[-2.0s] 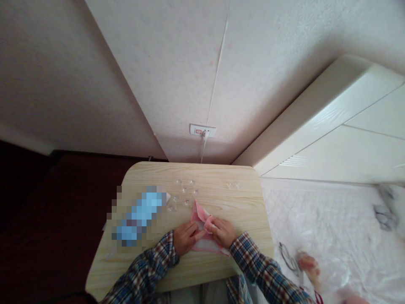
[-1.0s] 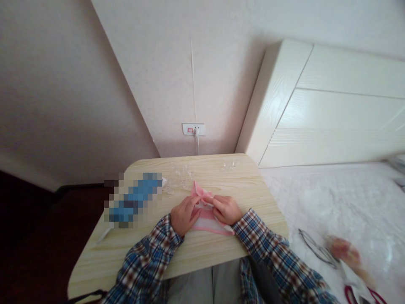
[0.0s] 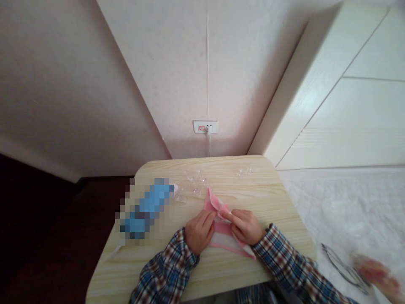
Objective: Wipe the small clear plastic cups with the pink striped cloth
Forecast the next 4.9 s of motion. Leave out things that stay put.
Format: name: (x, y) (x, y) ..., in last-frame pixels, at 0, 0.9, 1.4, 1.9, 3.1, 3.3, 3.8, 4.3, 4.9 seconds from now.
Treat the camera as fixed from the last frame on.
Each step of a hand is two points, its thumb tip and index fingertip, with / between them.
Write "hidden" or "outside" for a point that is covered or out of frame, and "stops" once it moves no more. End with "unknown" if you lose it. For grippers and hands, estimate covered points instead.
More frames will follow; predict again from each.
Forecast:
pink striped cloth: (221, 228) (225, 233) (226, 229) (224, 233) (225, 234) (226, 232) (227, 231) stops
left hand: (212, 223)/(217, 215) (217, 221)/(220, 211) (217, 220)/(217, 219) (220, 227)/(224, 220) (221, 221)/(222, 215) (222, 220)/(223, 215) (225, 220)/(224, 216) (226, 221)/(224, 216) (228, 221)/(226, 221)
right hand: (232, 224)/(222, 215) (230, 231)/(219, 220) (228, 230)/(218, 218) (233, 234)/(222, 222) (235, 226)/(225, 216) (234, 225)/(224, 216) (235, 223)/(226, 216) (237, 225)/(228, 217) (239, 225)/(229, 218)

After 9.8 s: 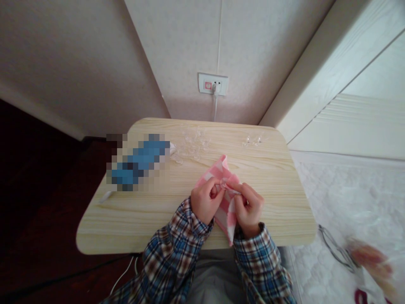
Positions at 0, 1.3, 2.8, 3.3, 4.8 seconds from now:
small clear plastic cup: (223, 183) (220, 187) (219, 191) (219, 192) (205, 186)
left hand: (224, 188)/(222, 188) (220, 188)/(217, 194) (218, 192)/(220, 191) (216, 192)/(213, 198) (206, 187)/(207, 190)

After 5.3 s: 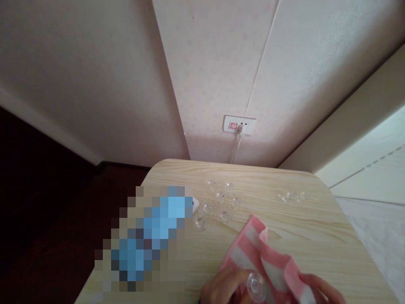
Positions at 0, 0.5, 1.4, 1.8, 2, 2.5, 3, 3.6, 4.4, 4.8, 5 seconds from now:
pink striped cloth: hidden (260, 283) outside outside outside outside outside (270, 302) outside outside outside
small clear plastic cup: (252, 281) (256, 284) (256, 282) (255, 279) (250, 276) (237, 275) (240, 279) (240, 276) (239, 288) (240, 289) outside

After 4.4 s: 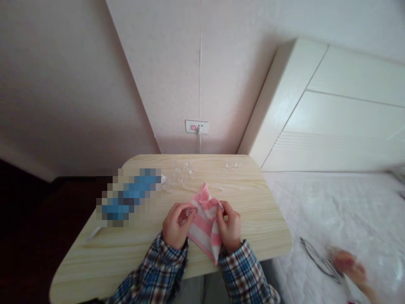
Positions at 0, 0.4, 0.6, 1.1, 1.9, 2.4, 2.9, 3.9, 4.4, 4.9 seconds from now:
pink striped cloth: (205, 223) (206, 221) (206, 222) (209, 223) (207, 223) (208, 228) (207, 229) (207, 233) (205, 239) (206, 237)
small clear plastic cup: (187, 213) (188, 213) (187, 222) (189, 212) (186, 216) (190, 220) (190, 220) (193, 222) (191, 227) (194, 227)
left hand: (195, 212)/(194, 209) (194, 213)/(194, 210) (194, 221)/(193, 216) (196, 212)/(195, 209) (193, 215)/(192, 213) (196, 221)/(196, 217) (197, 222)/(196, 217) (194, 224)/(196, 218) (194, 233)/(191, 224) (198, 235)/(191, 228)
right hand: (220, 208)/(216, 206) (221, 208)/(216, 206) (225, 213)/(220, 212) (223, 208)/(217, 209) (222, 209)/(215, 212) (222, 213)/(216, 213) (219, 218)/(212, 216) (208, 228)/(205, 218) (212, 232)/(210, 222) (215, 230)/(213, 222)

